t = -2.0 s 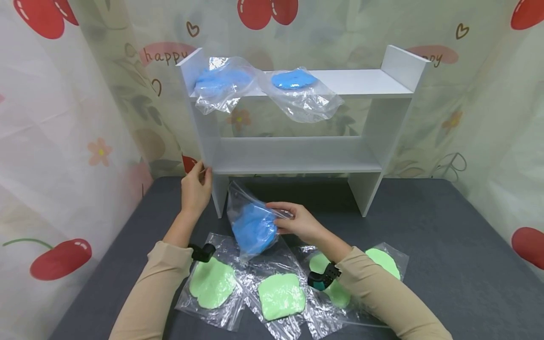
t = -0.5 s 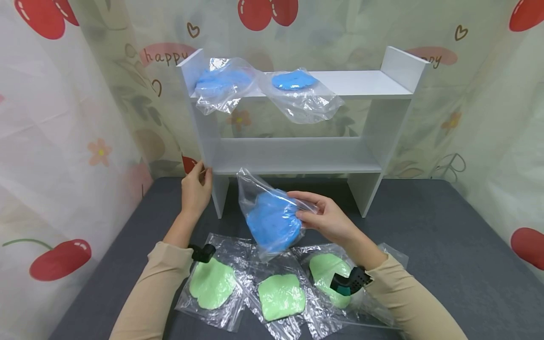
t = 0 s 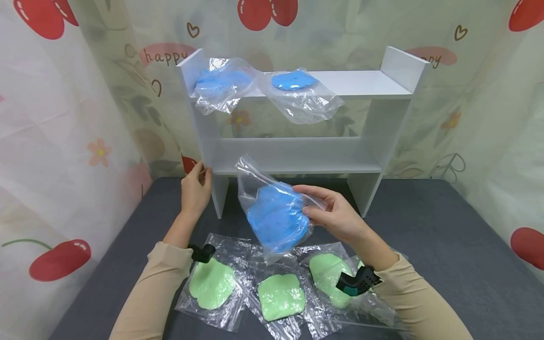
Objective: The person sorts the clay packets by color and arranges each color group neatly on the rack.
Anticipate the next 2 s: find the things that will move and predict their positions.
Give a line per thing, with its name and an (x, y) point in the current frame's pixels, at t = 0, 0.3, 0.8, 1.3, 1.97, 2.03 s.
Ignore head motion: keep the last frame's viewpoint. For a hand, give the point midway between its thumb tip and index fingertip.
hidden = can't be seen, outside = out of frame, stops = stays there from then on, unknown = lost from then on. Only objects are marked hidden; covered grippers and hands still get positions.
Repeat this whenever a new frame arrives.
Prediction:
blue clay in clear bag: (277, 216) (281, 214) (284, 206) (294, 186) (312, 145) (315, 140)
right hand: (298, 199) (303, 195) (308, 186) (325, 164) (352, 124) (353, 121)

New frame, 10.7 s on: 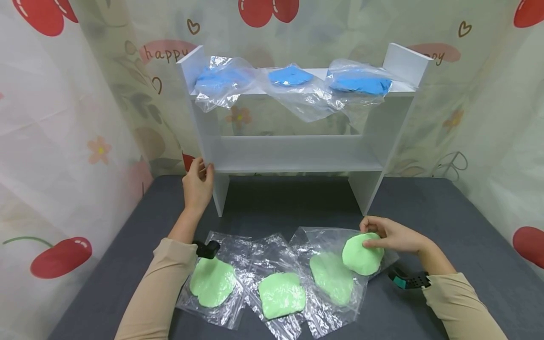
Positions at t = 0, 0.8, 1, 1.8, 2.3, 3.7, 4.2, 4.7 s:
round green clay in clear bag: (363, 254) (350, 238) (349, 236) (338, 222) (330, 214) (301, 183) (293, 168) (281, 166)
right hand: (360, 238) (352, 222) (352, 220) (340, 206) (333, 198) (312, 175) (303, 166) (292, 162)

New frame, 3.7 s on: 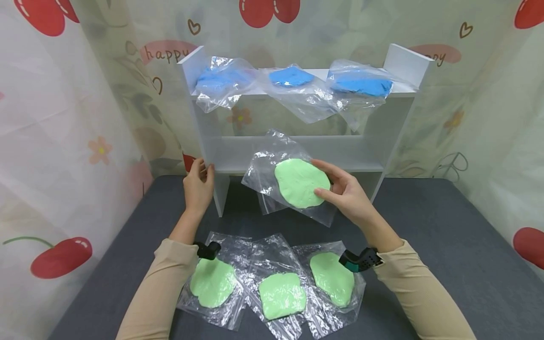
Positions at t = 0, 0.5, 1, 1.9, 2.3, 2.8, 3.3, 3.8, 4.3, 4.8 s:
round green clay in clear bag: (302, 183) (294, 169) (282, 167) (266, 166) (258, 164) (248, 163) (240, 163) (238, 164) (241, 166) (242, 167)
right hand: (312, 176) (304, 166) (292, 163) (274, 163) (269, 159) (260, 162) (250, 166) (248, 168) (256, 169) (271, 175)

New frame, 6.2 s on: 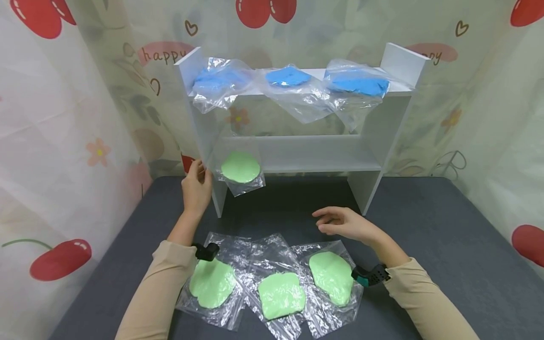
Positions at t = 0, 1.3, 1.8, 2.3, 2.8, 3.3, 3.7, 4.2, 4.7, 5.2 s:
oblong green clay in clear bag: (332, 278) (332, 278) (331, 279) (333, 279) (335, 274) (337, 261) (338, 245) (334, 226) (323, 200) (310, 185)
right hand: (315, 219) (325, 249) (325, 251) (330, 258) (332, 248) (338, 239) (342, 223) (342, 207) (337, 187) (326, 172)

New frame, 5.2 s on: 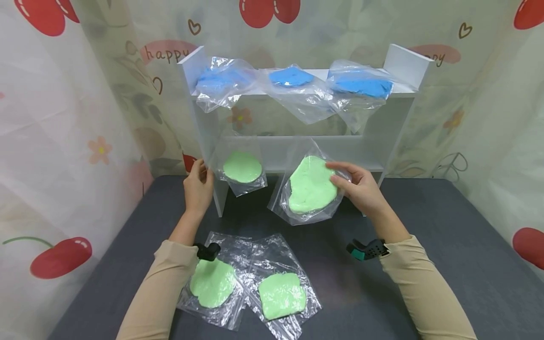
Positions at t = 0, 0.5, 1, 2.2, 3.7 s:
oblong green clay in clear bag: (312, 185) (302, 172) (294, 162) (275, 155) (275, 157)
right hand: (328, 173) (318, 162) (311, 155) (288, 151) (302, 183)

